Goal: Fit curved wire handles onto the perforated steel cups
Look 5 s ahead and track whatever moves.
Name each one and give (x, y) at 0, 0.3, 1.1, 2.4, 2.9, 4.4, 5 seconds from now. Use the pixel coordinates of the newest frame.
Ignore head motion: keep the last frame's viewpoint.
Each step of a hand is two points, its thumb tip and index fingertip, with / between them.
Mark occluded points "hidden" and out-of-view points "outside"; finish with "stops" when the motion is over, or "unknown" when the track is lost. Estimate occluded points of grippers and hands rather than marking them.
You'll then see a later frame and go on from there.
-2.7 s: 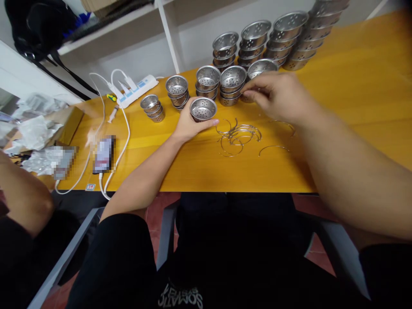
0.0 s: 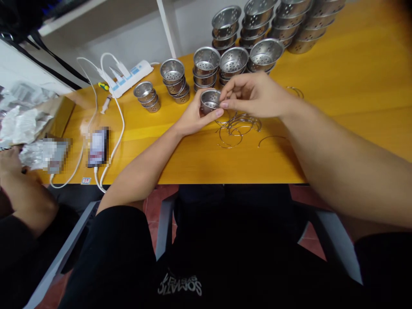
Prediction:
perforated steel cup: (210, 100) (212, 102) (208, 98) (262, 30) (238, 50) (235, 56) (235, 56)
left hand: (215, 117)/(215, 92) (216, 119)/(215, 87) (214, 113)/(208, 81) (216, 112)/(214, 86) (219, 114)/(218, 93) (154, 76)/(135, 66) (157, 86)/(159, 93)
right hand: (211, 115)/(222, 100) (211, 111)/(223, 99) (213, 101)/(216, 95) (250, 57)/(261, 46) (236, 65)/(235, 57) (234, 97)/(230, 99) (237, 120)/(233, 116)

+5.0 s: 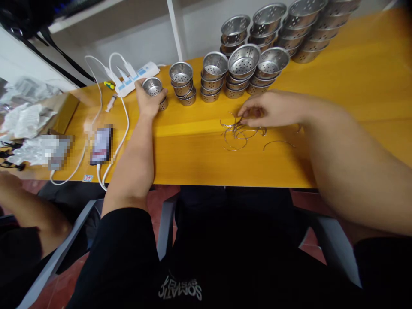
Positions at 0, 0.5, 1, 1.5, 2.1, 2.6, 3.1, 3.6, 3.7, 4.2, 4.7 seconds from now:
perforated steel cup: (153, 88) (144, 76) (199, 89) (211, 106) (209, 98) stops
curved wire handle: (238, 123) (249, 120) (244, 115) (243, 110) (240, 98) (242, 91) (244, 87) stops
left hand: (165, 86)/(165, 94) (154, 76)/(129, 62) (207, 112)/(194, 72) (218, 123)/(215, 91) (216, 116)/(209, 80) (215, 116)/(209, 82) (218, 114)/(211, 80) (219, 117)/(212, 85) (219, 116)/(212, 83) (215, 114)/(207, 80) (218, 113)/(209, 82)
right hand: (242, 124)/(238, 120) (253, 120)/(252, 122) (251, 114)/(251, 113) (248, 112)/(245, 111) (236, 97)/(238, 99) (233, 94)/(237, 92) (232, 89)/(237, 88) (234, 84)/(239, 87) (236, 83)/(241, 87) (234, 86)/(243, 88) (235, 90)/(243, 89)

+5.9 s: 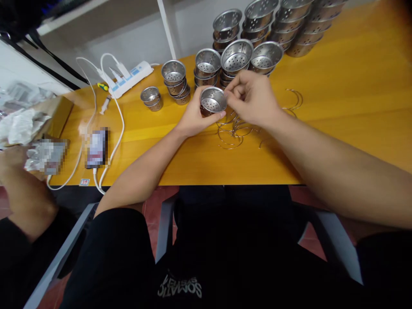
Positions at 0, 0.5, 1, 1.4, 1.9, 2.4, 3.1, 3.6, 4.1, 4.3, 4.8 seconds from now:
perforated steel cup: (213, 101) (215, 103) (210, 103) (213, 103) (210, 100) (210, 99) (286, 17) (271, 46) stops
curved wire handle: (225, 94) (219, 96) (217, 104) (214, 106) (213, 106) (210, 107) hidden hidden hidden hidden hidden
left hand: (222, 113)/(217, 83) (226, 121)/(217, 88) (218, 113)/(217, 93) (222, 119)/(218, 91) (217, 117)/(214, 86) (216, 117)/(212, 82) (211, 111)/(208, 81) (213, 110)/(211, 84) (214, 107)/(213, 84) (214, 110)/(212, 86) (215, 112)/(213, 89)
right hand: (210, 96)/(227, 97) (209, 95)/(225, 95) (216, 108)/(221, 103) (212, 109)/(224, 103) (211, 104)/(220, 95) (213, 108)/(210, 110) (270, 48)/(282, 34) (264, 66)/(271, 52) (260, 71)/(276, 42) unknown

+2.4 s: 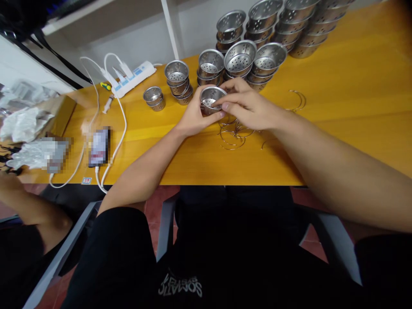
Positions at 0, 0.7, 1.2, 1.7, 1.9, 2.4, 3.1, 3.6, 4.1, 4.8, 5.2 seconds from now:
perforated steel cup: (212, 100) (290, 18) (275, 47) (276, 49) (276, 49) (274, 49) (278, 46) stops
left hand: (218, 117)/(215, 83) (214, 112)/(211, 81) (215, 110)/(213, 84) (216, 107)/(216, 84) (216, 110)/(215, 86) (217, 112)/(215, 89) (215, 112)/(216, 88) (215, 113)/(215, 90) (151, 77)/(139, 59) (172, 92)/(152, 90) (171, 86)/(153, 87)
right hand: (215, 108)/(213, 111) (273, 49)/(286, 35) (267, 66)/(274, 53) (263, 72)/(280, 43) unknown

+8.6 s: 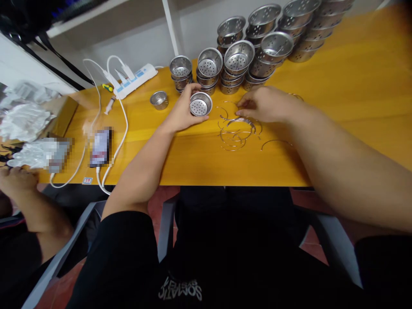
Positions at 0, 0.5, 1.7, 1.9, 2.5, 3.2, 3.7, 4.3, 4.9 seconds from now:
perforated steel cup: (200, 105) (201, 103) (202, 104) (206, 103) (220, 110) (214, 101) (217, 102) (217, 103) (220, 109)
curved wire handle: hidden (234, 124) (235, 110) (238, 94) (225, 102) (232, 92) (228, 95) (228, 95) (224, 98)
left hand: (208, 121)/(200, 90) (210, 120)/(202, 93) (216, 118)/(207, 95) (219, 116)/(208, 94) (231, 129)/(221, 95) (216, 121)/(215, 91) (215, 117)/(219, 88) (218, 122)/(220, 92) (228, 125)/(223, 92)
right hand: (237, 114)/(237, 111) (236, 125)/(236, 124) (237, 107)/(236, 109) (236, 93)/(232, 95) (214, 95)/(212, 92) (222, 91)/(228, 92) (220, 96)/(226, 98) (221, 96)/(227, 97) (216, 101)/(227, 99)

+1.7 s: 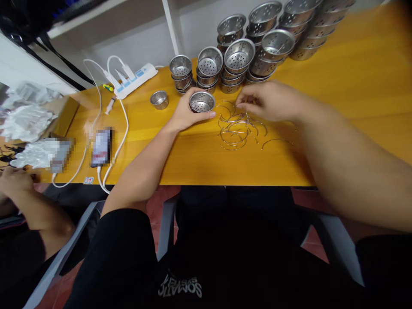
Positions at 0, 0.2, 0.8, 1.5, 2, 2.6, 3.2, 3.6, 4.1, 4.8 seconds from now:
perforated steel cup: (202, 103) (206, 102) (220, 109) (214, 101) (217, 101) (218, 102) (220, 108) (221, 110) (216, 107) (216, 108)
curved wire handle: (236, 109) (238, 93) (225, 101) (233, 91) (228, 95) (228, 94) (224, 97) (222, 101) (225, 103) (220, 111)
left hand: (216, 117)/(207, 95) (220, 115)/(208, 93) (232, 129)/(221, 95) (216, 121)/(215, 90) (216, 116)/(219, 87) (218, 122)/(220, 91) (229, 124)/(223, 91) (229, 130)/(224, 95) (224, 119)/(221, 97) (222, 125)/(220, 99)
right hand: (238, 106)/(236, 108) (236, 92)/(233, 94) (214, 94)/(212, 91) (222, 90)/(228, 91) (220, 96)/(227, 98) (221, 95)/(227, 96) (216, 100)/(227, 99) (215, 102)/(226, 101) (220, 104)/(226, 104) (215, 115)/(225, 107)

